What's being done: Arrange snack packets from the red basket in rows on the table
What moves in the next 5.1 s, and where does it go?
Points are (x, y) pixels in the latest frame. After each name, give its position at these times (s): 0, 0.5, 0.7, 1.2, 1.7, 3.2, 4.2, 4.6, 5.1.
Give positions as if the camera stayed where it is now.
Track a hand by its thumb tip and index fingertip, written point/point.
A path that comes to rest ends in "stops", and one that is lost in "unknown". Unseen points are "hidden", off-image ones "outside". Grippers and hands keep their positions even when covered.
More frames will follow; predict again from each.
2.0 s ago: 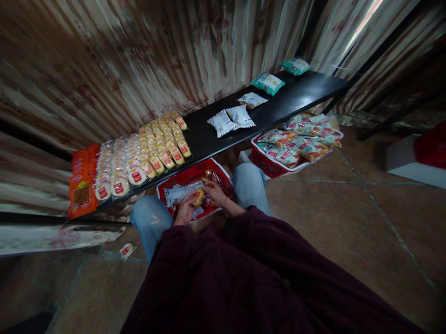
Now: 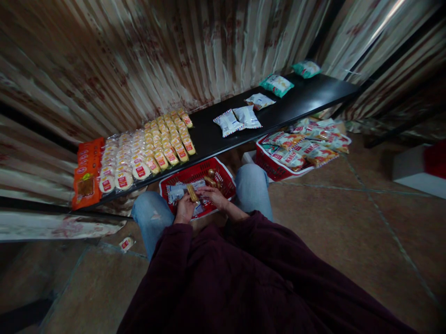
small yellow cake packet with red label: (192, 193) (192, 194) (193, 194) (191, 195) (191, 195) (199, 187) (209, 168) (209, 142) (206, 135)
left hand: (192, 195)/(191, 191) (190, 193)/(191, 188) (191, 195)/(191, 190) (191, 195)/(189, 190) (191, 198)/(190, 191) (198, 193)/(197, 190) (205, 178)/(205, 170) (206, 154)/(207, 145) (207, 145)/(207, 138)

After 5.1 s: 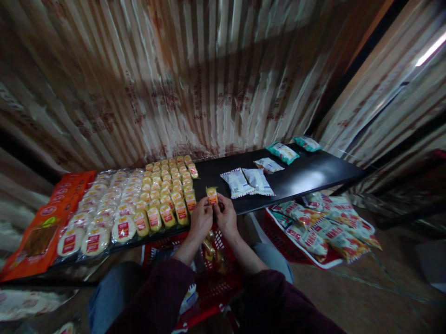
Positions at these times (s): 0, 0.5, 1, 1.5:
small yellow cake packet with red label: (212, 196) (209, 191) (203, 182) (200, 175)
left hand: (211, 209)/(212, 199) (213, 200)/(211, 192) (210, 191)/(213, 185) (214, 183)/(215, 173)
right hand: (216, 204)/(215, 195) (212, 200)/(211, 190) (209, 192)/(206, 184) (206, 184)/(203, 177)

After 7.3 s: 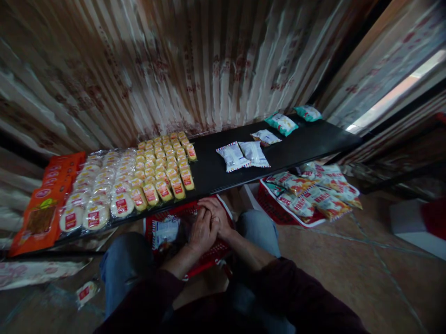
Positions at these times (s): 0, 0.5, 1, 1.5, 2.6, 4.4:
left hand: (215, 217)/(217, 213) (198, 222)/(201, 220) (198, 221)/(198, 219) (200, 224)/(199, 222) (197, 220)/(196, 218) (192, 216)/(189, 213)
right hand: (204, 213)/(197, 206) (199, 226)/(197, 223) unknown

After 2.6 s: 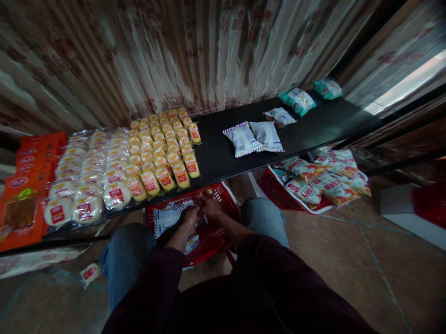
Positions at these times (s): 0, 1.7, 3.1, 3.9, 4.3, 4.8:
small yellow cake packet with red label: (201, 205) (197, 205) (198, 218) (199, 220) stops
left hand: (200, 207)/(199, 205) (195, 204)/(191, 200) unknown
right hand: (200, 207)/(199, 204) (200, 205)/(200, 201) (207, 218)/(206, 212) (202, 225)/(203, 220) (206, 230)/(207, 223) (206, 231)/(208, 224)

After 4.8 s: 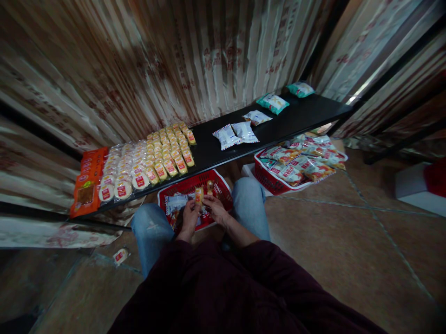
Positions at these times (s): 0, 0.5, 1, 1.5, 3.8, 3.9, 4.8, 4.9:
left hand: (200, 203)/(197, 202) (197, 203)/(197, 203) (189, 206)/(194, 205) (194, 208)/(197, 203) (201, 205)/(197, 197) stops

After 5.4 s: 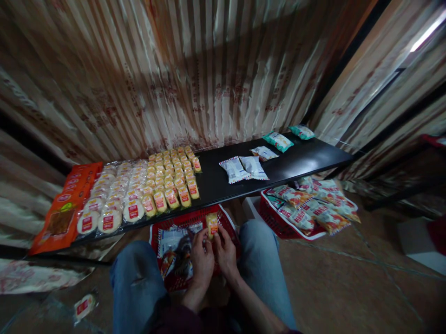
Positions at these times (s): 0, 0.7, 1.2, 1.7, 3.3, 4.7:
small yellow cake packet with red label: (213, 225) (215, 200) (213, 183) (208, 175) (199, 168) (196, 165)
left hand: (206, 243)/(210, 231) (210, 217)/(212, 204) (214, 203)/(214, 192) (211, 187)/(213, 182) (211, 178)/(206, 169) (206, 173)/(199, 167)
right hand: (216, 234)/(215, 226) (218, 209)/(218, 200) (216, 192)/(216, 184) (211, 183)/(210, 175) (205, 171)/(203, 165) (201, 181)/(197, 168)

